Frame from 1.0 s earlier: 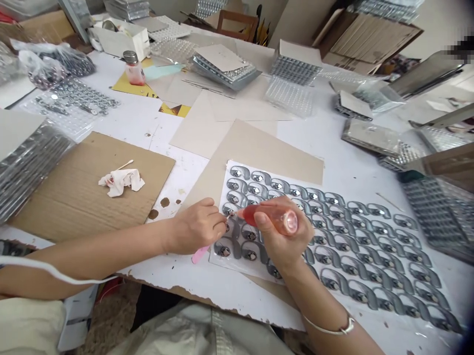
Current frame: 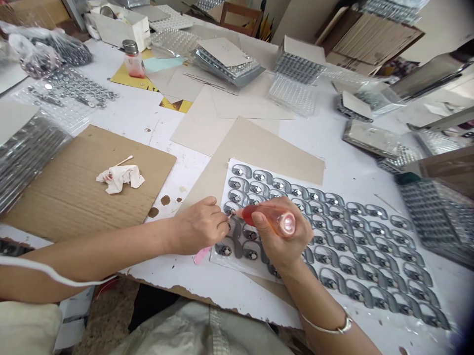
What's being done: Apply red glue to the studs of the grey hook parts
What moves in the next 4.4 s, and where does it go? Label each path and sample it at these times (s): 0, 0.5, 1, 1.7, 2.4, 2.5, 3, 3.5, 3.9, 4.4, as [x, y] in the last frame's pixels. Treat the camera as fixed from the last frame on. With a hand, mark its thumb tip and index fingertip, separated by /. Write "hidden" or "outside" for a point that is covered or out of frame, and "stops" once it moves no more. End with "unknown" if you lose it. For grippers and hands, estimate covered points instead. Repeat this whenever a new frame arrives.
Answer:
red glue squeeze bottle: [265, 218] [266, 217] [268, 217] [271, 221] [273, 223] [273, 223] [272, 225] stops
thin pink pick tool: [210, 242] [210, 241] [210, 241] [209, 239] [209, 238] [209, 238] [208, 236] [207, 229] [205, 215] [204, 213]
left hand: [226, 224]/[213, 232] [225, 223]/[213, 232] [225, 224]/[214, 231] [223, 222]/[216, 230] [220, 222]/[220, 229] [220, 222]/[220, 229] [223, 222]/[219, 229] [225, 222]/[222, 226] [226, 219]/[222, 222] [225, 219]/[223, 221]
right hand: [253, 209]/[261, 212] [254, 209]/[263, 211] [255, 210]/[266, 210] [259, 215]/[270, 214] [260, 216]/[270, 214] [260, 215]/[270, 214] [260, 217]/[269, 217] [258, 219]/[268, 220] [263, 220]/[273, 220] [260, 221]/[269, 220]

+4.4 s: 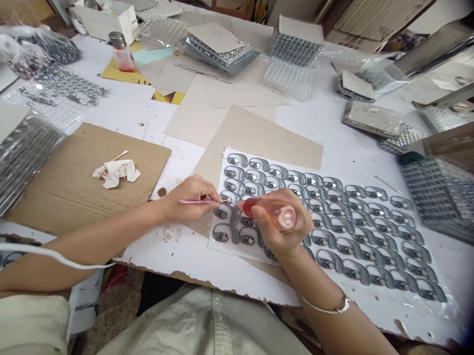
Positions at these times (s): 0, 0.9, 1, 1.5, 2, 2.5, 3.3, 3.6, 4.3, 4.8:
red glue squeeze bottle: [265, 211] [260, 213] [260, 213] [258, 215] [265, 211] [335, 170] [276, 180] [267, 182] [262, 182] [262, 183]
thin pink pick tool: [200, 202] [201, 197] [201, 197] [200, 196] [200, 194] [197, 180] [214, 210] [214, 214] stops
left hand: [221, 206]/[219, 208] [219, 203]/[218, 205] [220, 203]/[219, 205] [220, 203]/[219, 204] [219, 203]/[218, 203] [225, 193]/[218, 194] [223, 196]/[227, 199] [222, 198]/[218, 205] stops
right hand: [253, 205]/[262, 203] [247, 207]/[257, 204] [246, 207]/[256, 204] [243, 209]/[253, 204] [259, 205]/[264, 202] [364, 145]/[322, 168] [263, 173]/[268, 177] [253, 176]/[263, 175] [247, 176]/[256, 178] [248, 177]/[258, 178]

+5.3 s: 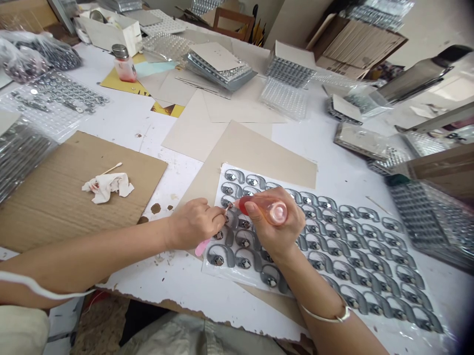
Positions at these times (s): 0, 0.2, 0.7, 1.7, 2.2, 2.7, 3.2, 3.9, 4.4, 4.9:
red glue squeeze bottle: [260, 208] [260, 209] [267, 211] [263, 211] [263, 212] [263, 214] [264, 215] [261, 217] [263, 219] [258, 218]
thin pink pick tool: [208, 236] [208, 235] [209, 234] [209, 234] [208, 230] [206, 222] [205, 216] [203, 208] stops
left hand: [218, 216]/[215, 223] [218, 216]/[214, 223] [218, 216]/[213, 223] [219, 217]/[215, 221] [220, 217]/[217, 218] [222, 215]/[222, 216] [221, 213]/[221, 215] [222, 210]/[221, 212] stops
right hand: [246, 200]/[256, 201] [245, 201]/[255, 202] [251, 203]/[262, 204] [249, 203]/[260, 205] [250, 203]/[258, 209] [250, 205]/[259, 211] [251, 205]/[258, 212] [248, 208]/[258, 212] [248, 212]/[258, 211] [245, 211]/[255, 210]

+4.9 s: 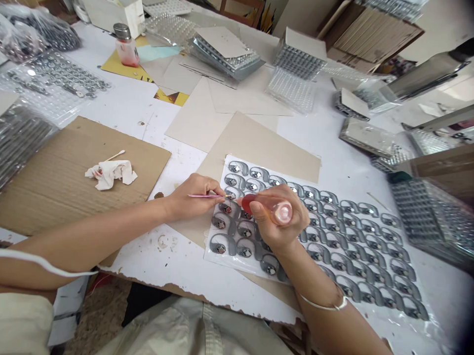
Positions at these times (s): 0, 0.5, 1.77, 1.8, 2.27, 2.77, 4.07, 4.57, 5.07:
red glue squeeze bottle: [264, 207] [263, 207] [360, 188] [356, 188] [414, 209] [360, 165] [267, 174] [262, 176] [263, 177]
thin pink pick tool: [207, 195] [207, 195] [202, 216] [202, 223] [208, 229] [216, 197] [218, 220] stops
left hand: [225, 199]/[225, 201] [226, 199]/[225, 200] [230, 219]/[232, 216] [231, 224]/[233, 221] [235, 240]/[230, 232] [237, 194]/[236, 192] [229, 202]/[225, 208] stops
right hand: [251, 201]/[261, 199] [249, 201]/[260, 198] [439, 163]/[358, 182] [438, 164]/[356, 182] outside/[399, 209] [432, 132]/[339, 157] [250, 170]/[258, 173] [246, 172]/[254, 174] [246, 173]/[255, 175]

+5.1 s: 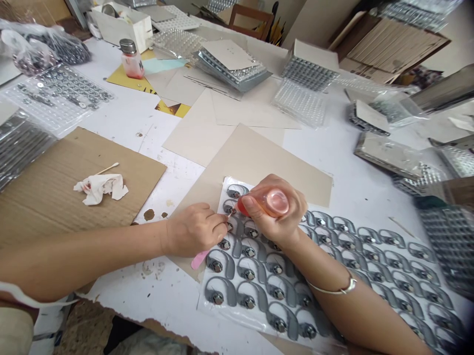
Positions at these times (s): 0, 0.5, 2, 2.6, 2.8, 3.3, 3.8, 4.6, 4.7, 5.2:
red glue squeeze bottle: [259, 203] [259, 204] [262, 207] [301, 177] [331, 191] [282, 231] [278, 229] [270, 237] stops
thin pink pick tool: [208, 245] [208, 245] [208, 244] [206, 238] stops
right hand: [241, 197]/[250, 200] [241, 198]/[250, 200] [243, 200]/[254, 201] [299, 152]/[294, 171] [327, 179]/[328, 162] [264, 225]/[276, 216] [260, 225]/[272, 214] [253, 232]/[264, 224] [253, 232]/[263, 224] [255, 234]/[267, 224]

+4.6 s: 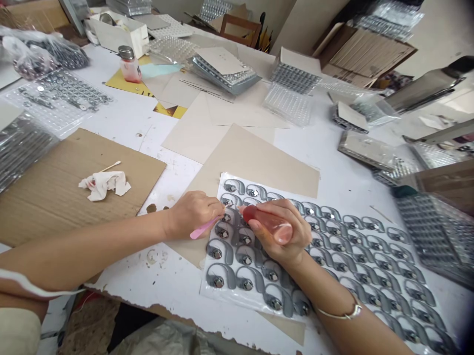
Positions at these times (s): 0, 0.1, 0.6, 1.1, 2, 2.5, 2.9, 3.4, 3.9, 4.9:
red glue squeeze bottle: [264, 221] [264, 222] [267, 222] [265, 222] [263, 225] [260, 224] [264, 225] [363, 175] [327, 176] [262, 178]
thin pink pick tool: [207, 225] [207, 225] [207, 225] [207, 224] [203, 208] [203, 204] [203, 204] [205, 206] [205, 212] [214, 217]
left hand: [222, 214]/[218, 216] [223, 213]/[218, 216] [222, 214]/[218, 216] [222, 213]/[219, 216] [220, 208]/[220, 211] [220, 208]/[221, 208] [220, 208]/[220, 208] [220, 209]/[221, 211] [222, 211]/[222, 211] [225, 202]/[220, 206]
right hand: [250, 218]/[258, 210] [249, 219]/[257, 210] [251, 220]/[261, 210] [248, 220]/[260, 210] [249, 221]/[257, 212] [246, 223]/[253, 211] [251, 222]/[261, 210] [399, 155]/[351, 171] unknown

